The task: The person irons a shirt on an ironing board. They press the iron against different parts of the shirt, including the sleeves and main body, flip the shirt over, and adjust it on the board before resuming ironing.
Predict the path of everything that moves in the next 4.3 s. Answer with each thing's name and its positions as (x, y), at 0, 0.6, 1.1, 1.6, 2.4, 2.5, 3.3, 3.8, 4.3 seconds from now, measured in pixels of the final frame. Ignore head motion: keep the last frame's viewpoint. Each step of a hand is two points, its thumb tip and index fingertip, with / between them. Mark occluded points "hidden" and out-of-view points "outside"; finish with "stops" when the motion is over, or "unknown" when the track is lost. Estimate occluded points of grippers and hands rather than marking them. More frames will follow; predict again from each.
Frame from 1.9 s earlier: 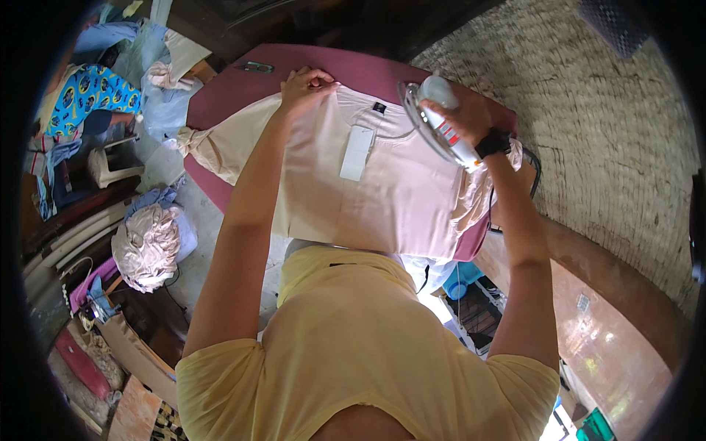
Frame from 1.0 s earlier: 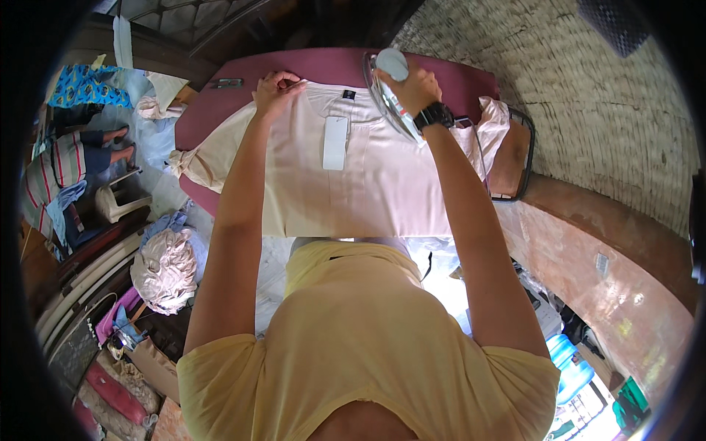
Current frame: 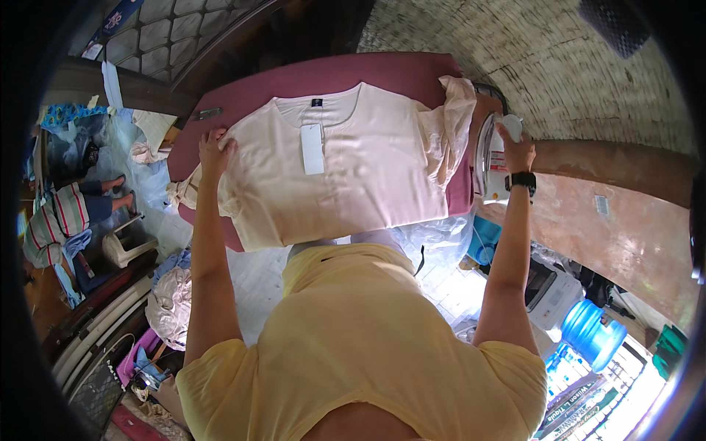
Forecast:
white clothes iron: (495, 157) (489, 136) stops
pale pink shirt with tag: (333, 165) (332, 167) (315, 171) (285, 167) (312, 168) (315, 166) (315, 163) (313, 165) (306, 149)
left hand: (231, 139)/(223, 131) (212, 140)/(208, 142) (162, 167)/(158, 166) (237, 120)/(235, 107) (357, 88)/(358, 83) (362, 92)/(361, 86) (357, 82)/(359, 72) (369, 115)/(378, 98) (378, 130)/(380, 102)
right hand: (497, 126)/(514, 133) (489, 109)/(503, 116) (441, 89)/(452, 81) (419, 106)/(432, 104) (406, 143)/(413, 147) (413, 148)/(419, 150) (407, 143)/(427, 140) (418, 130)/(436, 132) (414, 135)/(425, 118)

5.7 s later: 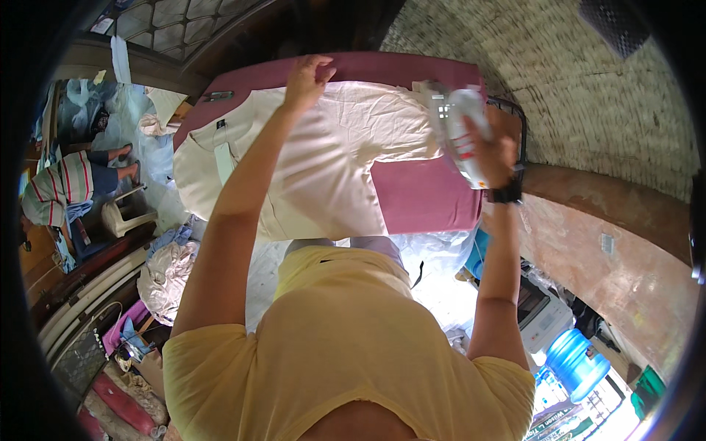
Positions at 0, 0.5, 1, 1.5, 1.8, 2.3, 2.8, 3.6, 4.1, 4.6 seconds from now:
white clothes iron: (461, 135) (388, 113) (328, 86) (395, 134) (369, 113) (389, 171) (324, 101) (404, 123) (382, 144) (358, 138)
pale pink shirt with tag: (311, 160) (302, 162) (299, 169) (299, 163) (300, 157) (306, 164) (301, 164) (309, 159) (303, 157) (297, 159)
left hand: (332, 68)/(330, 61) (306, 91)/(297, 84) (292, 72)/(290, 72) (380, 188)/(371, 183) (362, 199)/(356, 192) (298, 95)/(293, 83) (286, 74)/(287, 76) (303, 85)/(296, 81) (303, 82)/(298, 83) (300, 91)/(295, 84)
right hand: (465, 126)/(471, 131) (387, 110)/(407, 104) (318, 74)/(345, 75) (397, 140)/(415, 130) (359, 104)/(385, 103) (387, 180)/(406, 177) (315, 87)/(338, 91) (407, 108)/(423, 108) (389, 142)/(402, 134) (356, 139)/(372, 140)

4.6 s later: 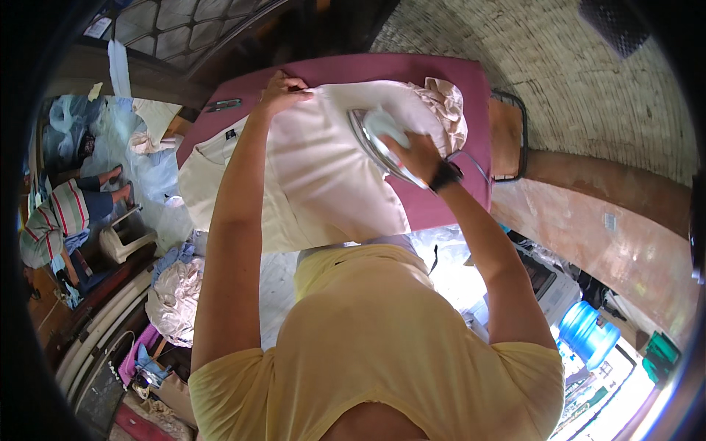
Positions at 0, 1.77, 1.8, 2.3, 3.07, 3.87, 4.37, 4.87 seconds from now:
white clothes iron: (382, 141) (477, 186) (489, 188) (509, 147) (513, 153) stops
pale pink shirt with tag: (311, 163) (319, 165) (319, 166) (322, 181) (213, 408) (210, 413) (152, 263) (256, 191)
left hand: (310, 94)/(303, 86) (290, 99)/(287, 86) (285, 100)/(282, 87) (272, 150)/(269, 157) outside outside unknown
right hand: (380, 142)/(391, 141) (493, 163)/(488, 174) (509, 163)/(501, 175) (519, 128)/(517, 145) (231, 306)/(187, 303) (337, 323)/(311, 307) outside (488, 24)/(477, 5)

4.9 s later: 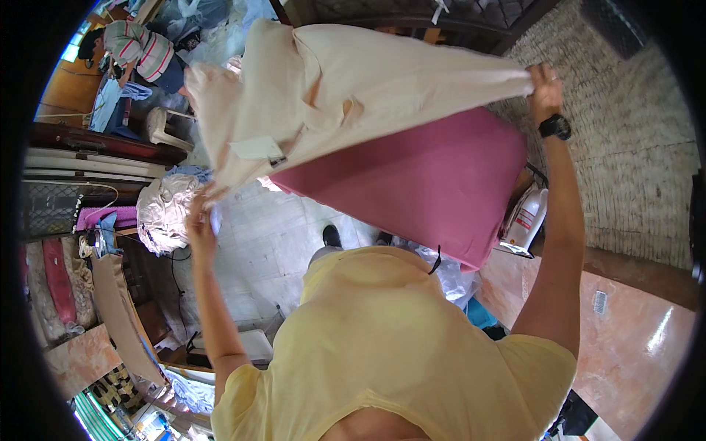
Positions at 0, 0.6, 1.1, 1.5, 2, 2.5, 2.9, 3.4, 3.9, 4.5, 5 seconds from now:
white clothes iron: (525, 218) (525, 218) (525, 218) (527, 222) (456, 193) (473, 158) (457, 160) (455, 149) (444, 145) (437, 124) (435, 121)
pale pink shirt with tag: (325, 94) (369, 138) (380, 138) (377, 135) (377, 147) (382, 145) (373, 146) (373, 140) (370, 142) (365, 141) (364, 142)
left hand: (210, 200)/(213, 187) (365, 227)/(374, 210) (417, 205)/(429, 191) (452, 198)/(469, 186) (480, 142)/(479, 127) (484, 118)/(493, 114) (462, 128)/(458, 121) (439, 122)/(436, 117) (416, 131)/(415, 123) (414, 110)/(415, 112) (414, 104)/(415, 109)
right hand: (537, 90)/(532, 70) (493, 174)/(500, 173) (456, 183)/(464, 177) (540, 209)/(547, 224) (462, 184)/(469, 194) (483, 142)/(478, 164) (465, 145)/(465, 163) (461, 133)/(461, 153) (447, 129)/(450, 147) (437, 112)/(443, 127) (438, 104)/(446, 122)

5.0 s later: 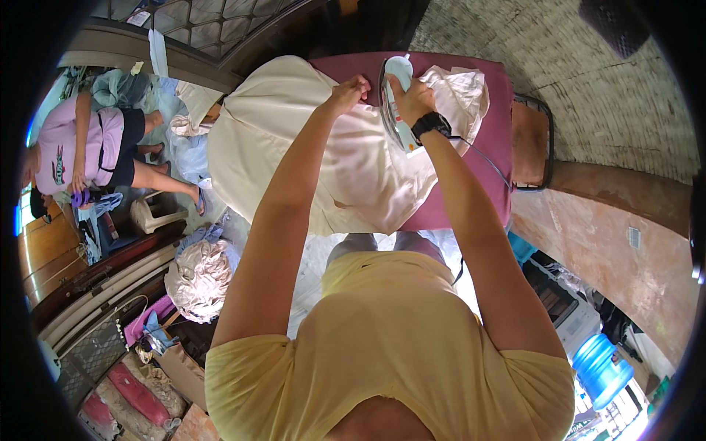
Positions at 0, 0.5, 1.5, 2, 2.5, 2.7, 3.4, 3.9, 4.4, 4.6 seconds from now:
white clothes iron: (397, 101) (423, 177) (442, 150) (432, 128) (424, 103) (410, 105) (412, 129) (456, 134) (447, 105) (428, 142)
left hand: (368, 85)/(371, 89) (384, 96)/(381, 96) (389, 103)/(380, 101) (382, 116)/(380, 107) (381, 104)/(380, 98) (375, 90)/(378, 92) (369, 82)/(369, 89) stops
right hand: (392, 81)/(409, 93) (422, 176)/(435, 170) (450, 125)/(457, 137) (434, 102)/(439, 116) (420, 75)/(432, 90) (402, 85)/(418, 96) (401, 119)/(417, 128) (448, 113)/(455, 132) (435, 81)/(445, 106) (422, 122)/(433, 133)

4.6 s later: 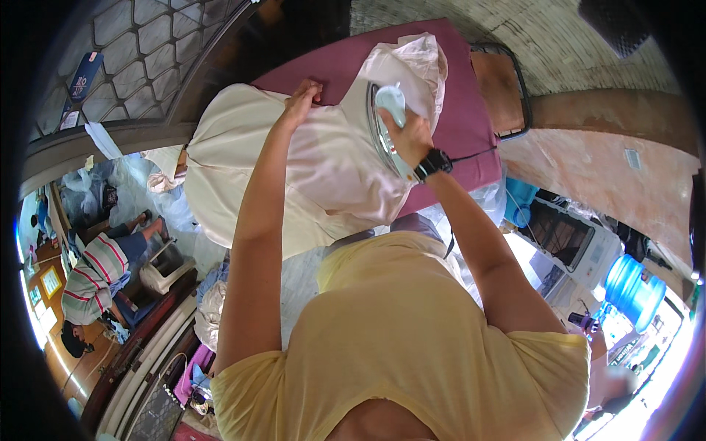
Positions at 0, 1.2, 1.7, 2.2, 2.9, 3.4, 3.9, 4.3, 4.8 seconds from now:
white clothes iron: (390, 127) (406, 162) (412, 137) (513, 101) (516, 113) (516, 113) (516, 113) (516, 113) hidden
pale pink shirt with tag: (303, 163) (306, 161) (306, 164) (323, 154) (301, 180) (249, 304) (264, 353) (271, 374) (212, 398)
left hand: (318, 85)/(319, 90) (313, 80)/(315, 90) (321, 97)/(319, 89) (310, 101)/(304, 95) (276, 109)/(273, 103) (108, 339)/(107, 319) unknown
right hand: (379, 105)/(396, 110) (404, 154)/(415, 151) (402, 121)/(414, 126) (507, 74)/(515, 88) (363, 199)/(369, 183) (308, 214)/(307, 188) (310, 337)/(296, 318) (222, 380)/(222, 378) (165, 418)/(162, 408)

